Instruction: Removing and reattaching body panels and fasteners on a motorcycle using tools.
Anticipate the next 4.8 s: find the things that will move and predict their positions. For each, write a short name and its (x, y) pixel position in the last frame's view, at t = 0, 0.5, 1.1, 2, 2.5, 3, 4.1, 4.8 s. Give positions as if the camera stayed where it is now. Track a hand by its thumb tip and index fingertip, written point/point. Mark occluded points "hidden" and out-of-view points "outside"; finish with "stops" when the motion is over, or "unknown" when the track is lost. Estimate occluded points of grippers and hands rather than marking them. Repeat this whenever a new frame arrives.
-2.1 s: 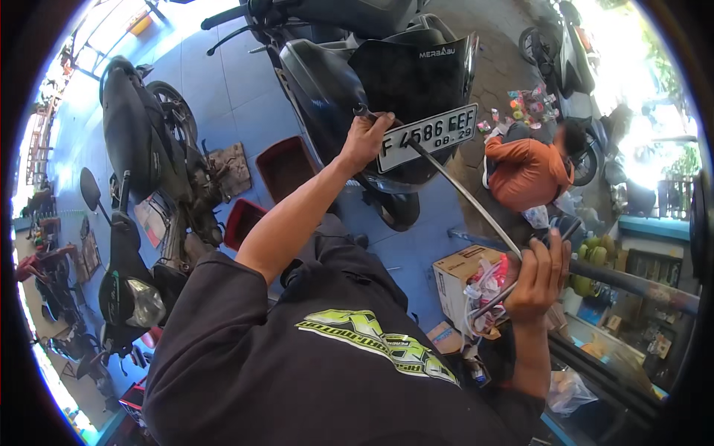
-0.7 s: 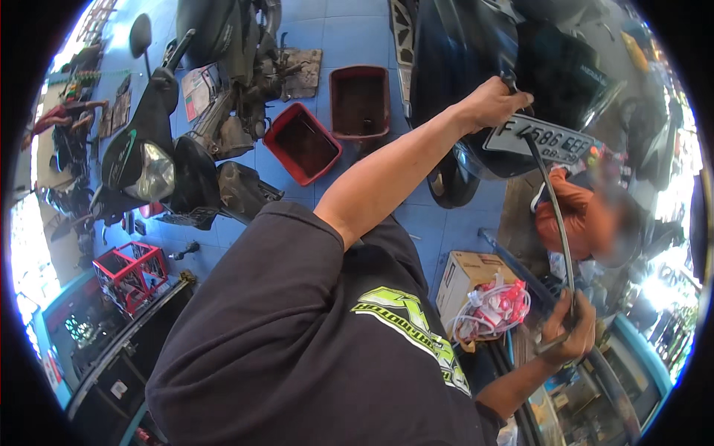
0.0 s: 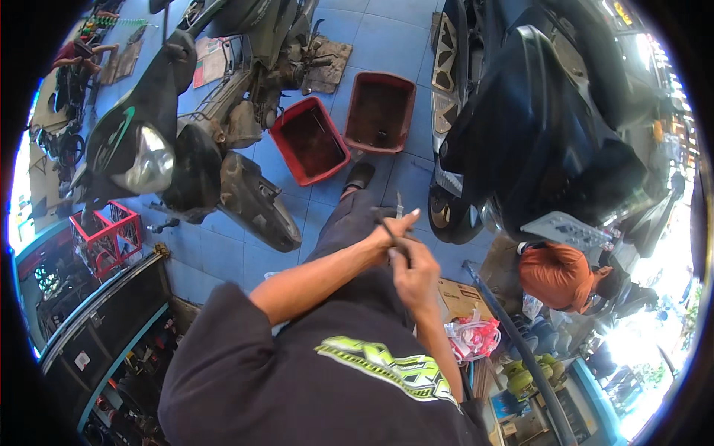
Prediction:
T-handle socket wrench: (394, 239) (301, 150) (304, 157) (310, 144) stops
small silver spanner: (399, 207) (308, 150) (312, 152) (322, 154) stops
red-handled screwdriver: hidden (393, 245) (393, 245) (393, 245) (393, 245) (393, 245) (393, 245) (365, 203)
left hand: (413, 211)/(412, 229) (314, 159)/(306, 160) (314, 162)/(307, 162) (312, 144)/(306, 144) (318, 128)/(308, 128) (329, 148)/(325, 151) (349, 188)/(354, 188) (340, 209)/(341, 212)
right hand: (402, 252)/(406, 243) (386, 161)/(389, 160) (373, 116)/(377, 113) (359, 106)/(361, 103) (365, 105)/(369, 105) (370, 146)/(372, 146) (408, 259)/(410, 264) (363, 204)/(367, 196)

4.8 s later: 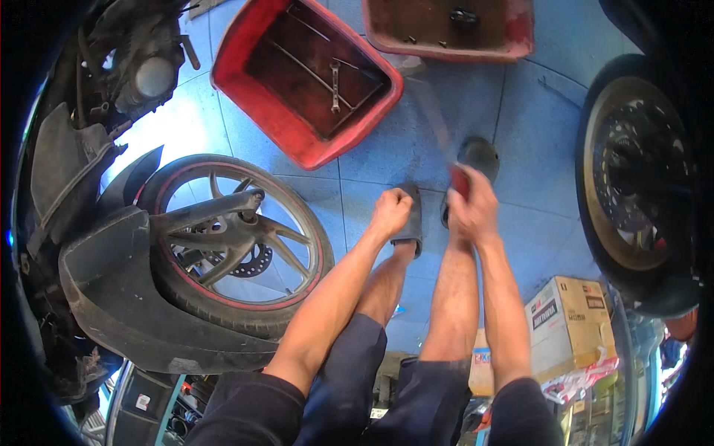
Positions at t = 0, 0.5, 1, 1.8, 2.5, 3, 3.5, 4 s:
red-handled screwdriver: (456, 174) (304, 105) (304, 105) (304, 105) hidden hidden hidden hidden
silver hex key: hidden (484, 226) (477, 227) (509, 243) hidden hidden hidden hidden
left hand: (407, 198)/(409, 200) (382, 201)/(388, 205) (387, 193)/(392, 195) (440, 254)/(451, 249) unknown
right hand: (457, 190)/(465, 170) (492, 217)/(488, 222) (474, 224)/(469, 226) (506, 243)/(509, 237) unknown

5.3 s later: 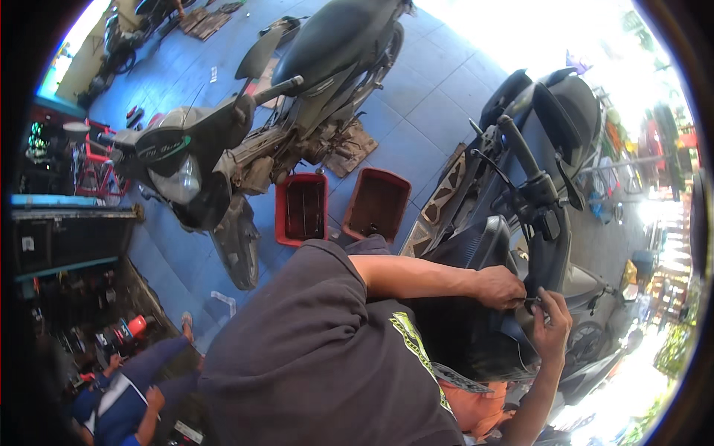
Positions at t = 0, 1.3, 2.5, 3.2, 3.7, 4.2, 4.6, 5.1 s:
silver hex key: (533, 299) (530, 300) (533, 294) (583, 340) (573, 367) (581, 355) (572, 340) (566, 336)
left hand: (516, 307)/(516, 300) (509, 306)/(515, 299) (513, 302)/(512, 297) (535, 302)/(542, 306) (553, 345)/(563, 347) (559, 341)/(566, 344) (542, 334)/(547, 328) (540, 327)/(545, 320)
right hand: (542, 301)/(545, 290) (544, 308)/(549, 288) (533, 301)/(541, 299) (589, 356)/(588, 352) (583, 381)/(579, 379) (589, 362)/(589, 357) (571, 338)/(572, 333) (565, 336)/(566, 331)

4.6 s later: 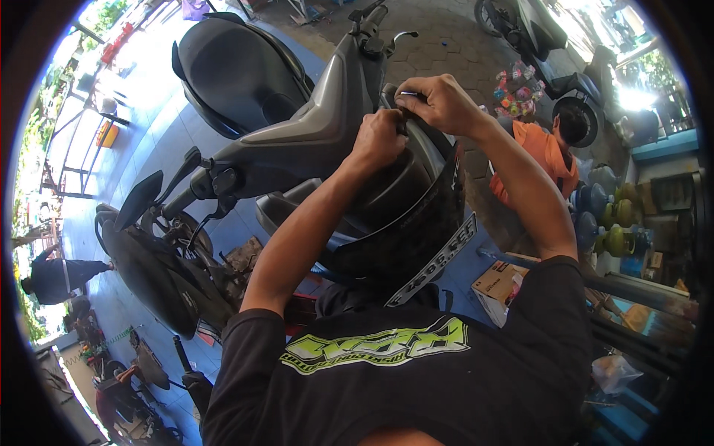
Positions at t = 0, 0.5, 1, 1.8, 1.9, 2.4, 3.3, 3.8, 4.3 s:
silver hex key: (408, 97) (410, 99) (391, 103) (404, 96) (391, 96) (394, 98) hidden hidden hidden
left hand: (404, 136)/(399, 125) (399, 135)/(394, 123) (407, 130)/(400, 121) (390, 118)/(382, 96) (396, 110)/(386, 88) (385, 95)/(380, 90) (420, 115)/(417, 104) (400, 95)/(387, 96) (394, 105)/(396, 101)
right hand: (403, 100)/(399, 96) (406, 104)/(402, 100) (399, 105)/(395, 102) (396, 110)/(391, 104) (395, 112)/(387, 102) (398, 124)/(390, 116) (407, 124)/(402, 111) (392, 118)/(389, 106) (400, 125)/(400, 122)

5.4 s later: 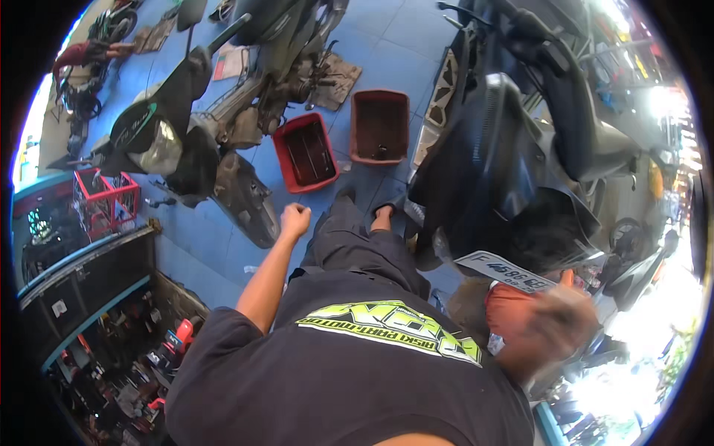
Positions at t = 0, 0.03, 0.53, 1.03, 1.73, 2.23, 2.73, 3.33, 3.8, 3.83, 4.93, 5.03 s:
black motorcycle with stripped panels: (234, 100) (234, 100) (234, 100) (234, 100) (234, 100) (234, 100) (234, 100) (241, 65) (266, 72) (269, 66) (293, 58) (299, 55)
left hand: (313, 204)/(311, 206) (312, 213)/(309, 215) (262, 283)/(262, 285) (327, 319)/(333, 322) (234, 331)/(238, 332) (216, 307)/(214, 308) (145, 211)/(146, 212) (183, 53)/(185, 55) (228, 17)/(225, 21) (231, 13)/(228, 17) outside outside
right hand: (549, 293)/(548, 285) (497, 271)/(493, 266) (325, 179)/(333, 175) (379, 207)/(383, 203) (92, 179)/(84, 166) (97, 147)/(109, 135) (95, 137)/(109, 137) (105, 142)/(106, 136) (116, 146)/(122, 155) (117, 143)/(122, 151) (162, 99)/(150, 115) (164, 100)/(154, 114)

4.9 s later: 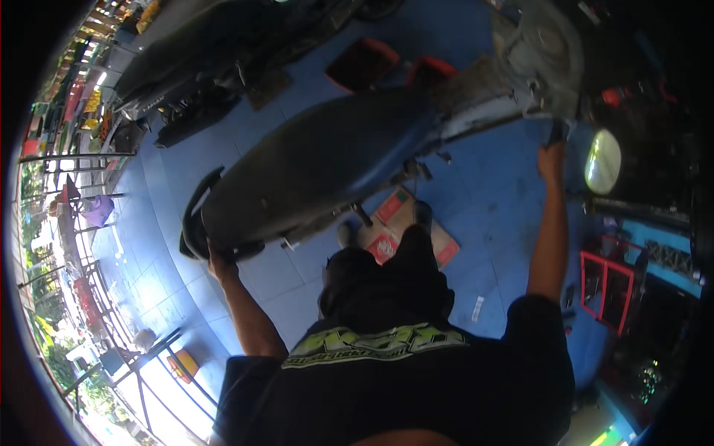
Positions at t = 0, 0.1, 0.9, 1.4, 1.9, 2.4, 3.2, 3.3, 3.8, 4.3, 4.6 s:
black motorcycle with stripped panels: (390, 134) (383, 134) (390, 136) (403, 147) (400, 144) (398, 151) (391, 149) (386, 147) (416, 185) (416, 176) (410, 178)
left hand: (206, 239)/(218, 239) (206, 236)/(216, 240) (221, 260)/(223, 264) (243, 287)/(249, 290) (228, 275)/(244, 285) (198, 235)/(208, 239) (186, 257)/(205, 247) (189, 265)/(208, 255) (231, 324)/(241, 307) (240, 304)/(237, 306) (231, 292)/(202, 282)
right hand: (541, 143)/(558, 139) (538, 139)/(554, 136) (558, 141)/(569, 138) (567, 139)/(576, 132) (533, 145)/(545, 144) (547, 209)/(556, 211) (563, 202)/(566, 206) (559, 196)/(563, 198) (577, 206)/(586, 203) (585, 209)/(603, 203) (521, 193)/(549, 188)

